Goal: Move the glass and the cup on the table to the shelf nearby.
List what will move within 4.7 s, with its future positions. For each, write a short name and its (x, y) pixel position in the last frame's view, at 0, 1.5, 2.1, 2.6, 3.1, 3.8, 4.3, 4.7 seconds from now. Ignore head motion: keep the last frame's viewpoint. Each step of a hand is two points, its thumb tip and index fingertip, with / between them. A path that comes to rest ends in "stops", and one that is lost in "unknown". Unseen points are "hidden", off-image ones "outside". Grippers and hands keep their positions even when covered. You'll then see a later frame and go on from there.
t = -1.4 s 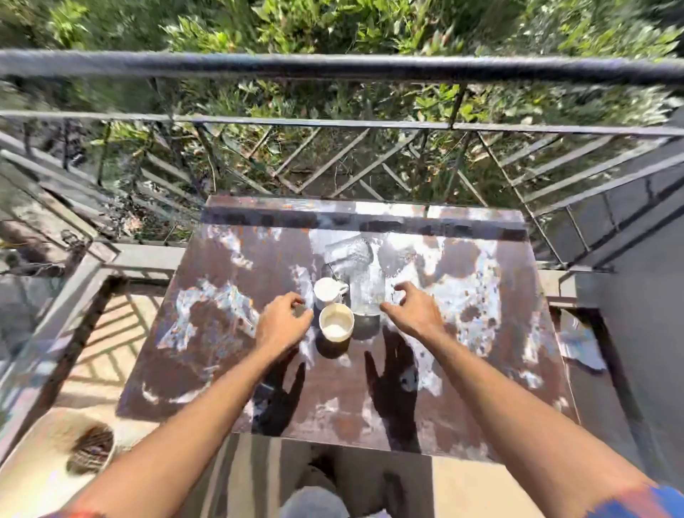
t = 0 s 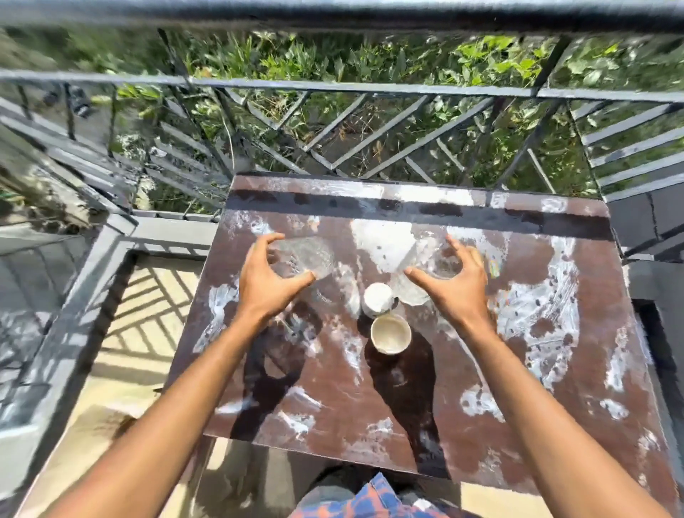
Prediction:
clear drinking glass: (300, 258) outside outside outside outside outside stops
clear drinking glass: (426, 267) (158, 473) (149, 469) (137, 489) (127, 513) stops
left hand: (315, 274)/(286, 238) outside outside outside outside outside (209, 433)/(206, 425) (353, 364)/(350, 335)
right hand: (406, 270)/(445, 235) (161, 496)/(162, 451) (156, 490)/(146, 449) (144, 508)/(130, 469) outside/(122, 489) (155, 502)/(156, 494) (270, 447)/(268, 444) (413, 385)/(419, 364)

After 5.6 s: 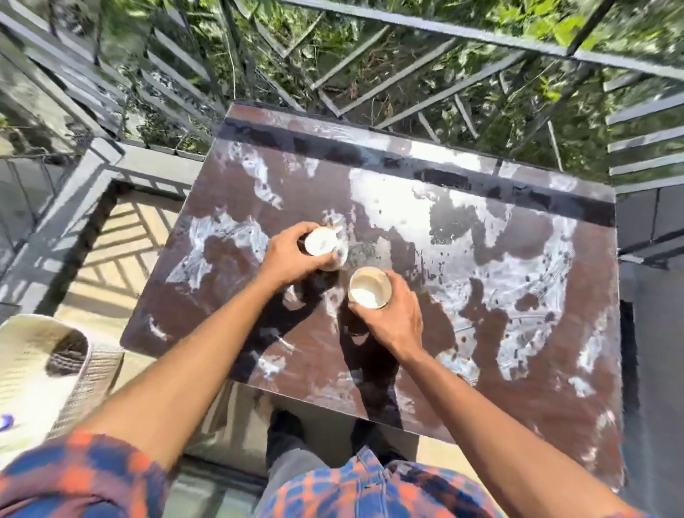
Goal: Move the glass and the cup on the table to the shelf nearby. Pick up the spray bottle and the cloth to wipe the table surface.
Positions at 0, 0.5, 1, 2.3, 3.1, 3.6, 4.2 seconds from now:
clear drinking glass: (67, 469) (67, 469) (67, 469) (67, 469) (81, 458) (82, 464) (82, 464)
clear drinking glass: (93, 432) (93, 432) (93, 432) (80, 421) (98, 425) stops
small white mug: (323, 244) (88, 392) (137, 388) hidden hidden hidden hidden
beige paper cup: (369, 288) (186, 345) (88, 336) (67, 366) (113, 374) stops
dark checked cloth: (66, 355) (66, 355) (66, 355) (66, 355) (66, 355) (66, 355) (49, 365)
left hand: (336, 261)/(324, 235) (106, 395)/(73, 389) (128, 408)/(104, 400) (79, 415)/(78, 410) (36, 457)/(19, 471) (19, 470)/outside (14, 443)/outside
right hand: (352, 303)/(382, 274) (161, 377)/(170, 328) (65, 366)/(70, 322) (54, 390)/(61, 342) (107, 402)/(118, 364) (101, 406)/(117, 351) (22, 397)/(22, 389)

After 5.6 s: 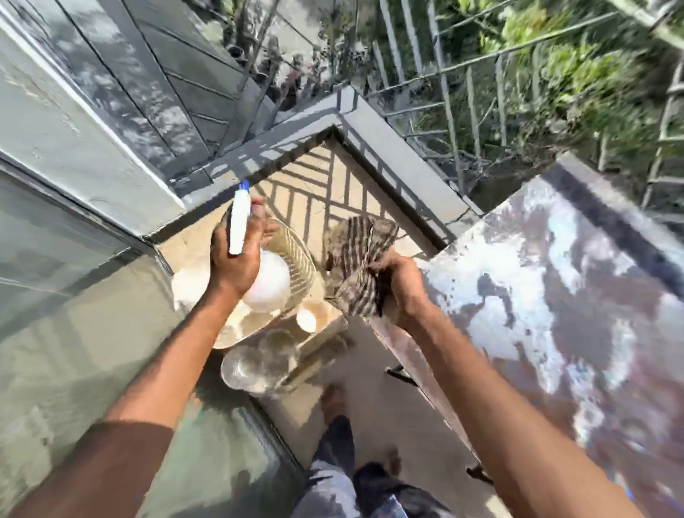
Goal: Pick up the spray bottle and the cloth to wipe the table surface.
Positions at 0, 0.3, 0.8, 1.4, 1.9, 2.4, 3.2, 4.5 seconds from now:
white spray bottle with blue nozzle: (260, 267) (372, 366) (365, 420) (392, 430) (411, 450) (443, 432) (377, 361) (444, 374)
dark checked cloth: (358, 265) (516, 352) (523, 454) (524, 461) outside (558, 484) (515, 412) (574, 397)
left hand: (260, 204)/(267, 207) (419, 274)/(416, 291) (449, 361)/(439, 375) (499, 400)/(474, 413) (541, 463)/(497, 471) (553, 395)/(512, 420) (446, 287)/(433, 313) (518, 320)/(504, 337)
right hand: (364, 272)/(359, 260) (544, 355)/(538, 350) (574, 473)/(570, 462) (569, 477)/(569, 467) outside (611, 500)/(612, 494) (555, 414)/(558, 410) (567, 403)/(599, 406)

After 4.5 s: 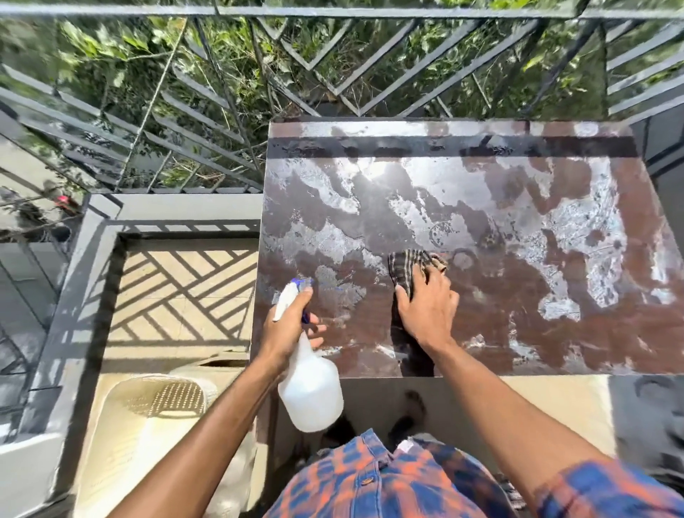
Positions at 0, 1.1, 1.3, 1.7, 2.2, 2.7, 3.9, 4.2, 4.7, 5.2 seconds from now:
white spray bottle with blue nozzle: (307, 374) (218, 398) (221, 402) (218, 402) (205, 434) (211, 443) (299, 419) (308, 412) (301, 396) (306, 367)
dark checked cloth: (415, 269) (364, 241) (280, 261) (324, 244) (273, 346) (263, 367) (371, 335) (456, 315) (397, 317) (353, 263)
left hand: (311, 291)/(313, 311) (223, 306)/(239, 328) (227, 311)/(243, 335) (227, 311)/(239, 333) (206, 337)/(221, 364) (211, 342)/(227, 366) (325, 325)/(327, 355) (330, 318)/(335, 342) (315, 302)/(323, 327) (297, 276)/(311, 296)
right hand: (401, 289)/(418, 269) (354, 259)/(363, 235) (277, 283)/(274, 255) (323, 263)/(321, 239) (288, 368)/(260, 354) (282, 390)/(246, 376) (378, 373)/(363, 330) (454, 338)/(454, 307) (401, 346)/(396, 317) (356, 292)/(347, 258)

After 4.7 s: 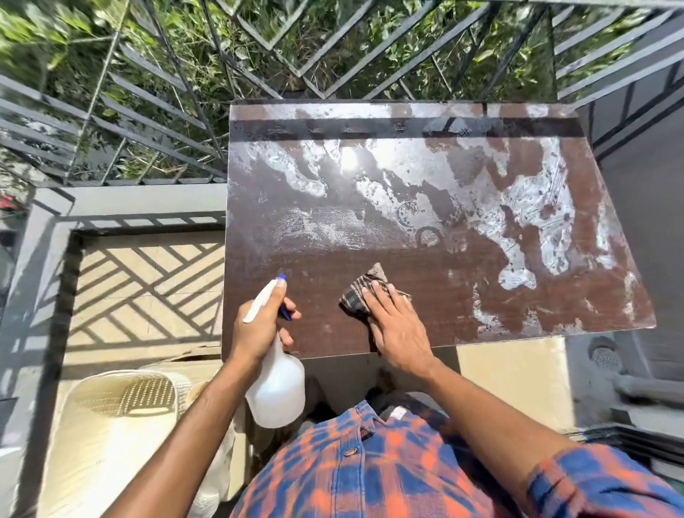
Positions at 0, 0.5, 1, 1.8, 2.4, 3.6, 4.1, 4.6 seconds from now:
white spray bottle with blue nozzle: (275, 372) (278, 343) (292, 316) (208, 333) (193, 333) (292, 319) (315, 321) (302, 328)
dark checked cloth: (369, 294) (324, 243) (377, 204) (243, 222) (257, 214) (428, 316) (416, 216) (417, 237)
left hand: (285, 279)/(294, 304) (265, 253)/(281, 273) (266, 232)/(287, 244) (182, 247)/(205, 266) (171, 251)/(196, 272) (317, 241)/(321, 269) (331, 235)/(339, 262) (310, 239)/(320, 268)
right hand: (374, 321)/(368, 293) (328, 272)/(317, 239) (371, 230)/(372, 201) (252, 246)/(236, 220) (270, 242)/(250, 217) (422, 350)/(428, 311) (409, 237)/(412, 211) (401, 253)/(413, 228)

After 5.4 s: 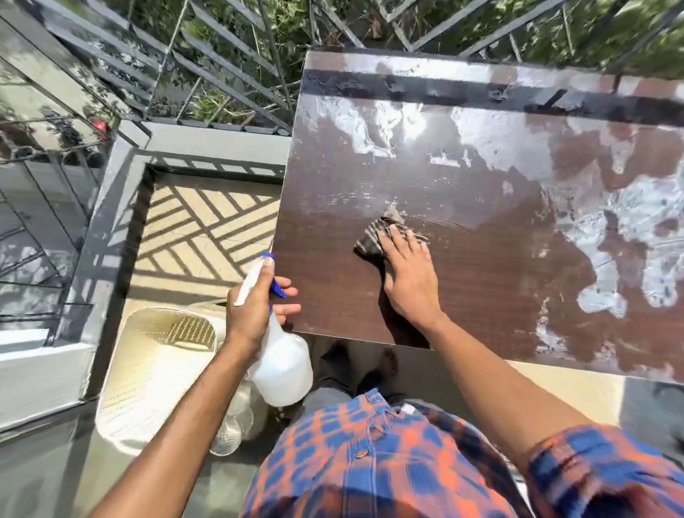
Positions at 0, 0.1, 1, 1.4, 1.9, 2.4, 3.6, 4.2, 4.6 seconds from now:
white spray bottle with blue nozzle: (279, 351) (288, 355) (296, 411) (346, 393) (303, 274) (276, 223) (388, 235) (427, 240) (400, 232)
dark checked cloth: (387, 239) (448, 247) (375, 325) (482, 333) (452, 229) (420, 190) (494, 222) (516, 241) (496, 230)
left hand: (268, 259)/(288, 283) (280, 264)/(298, 287) (292, 311)/(303, 338) (360, 293)/(371, 324) (326, 180)/(328, 201) (300, 138)/(299, 162) (444, 155)/(442, 159) (481, 163)/(477, 179) (439, 157)/(439, 172)
right hand: (392, 268)/(387, 235) (441, 277)/(449, 244) (401, 362)/(367, 328) (486, 383)/(482, 333) (458, 225)/(458, 201) (424, 187)/(423, 166) (500, 218)/(504, 196) (522, 235)/(530, 216) (497, 225)/(506, 205)

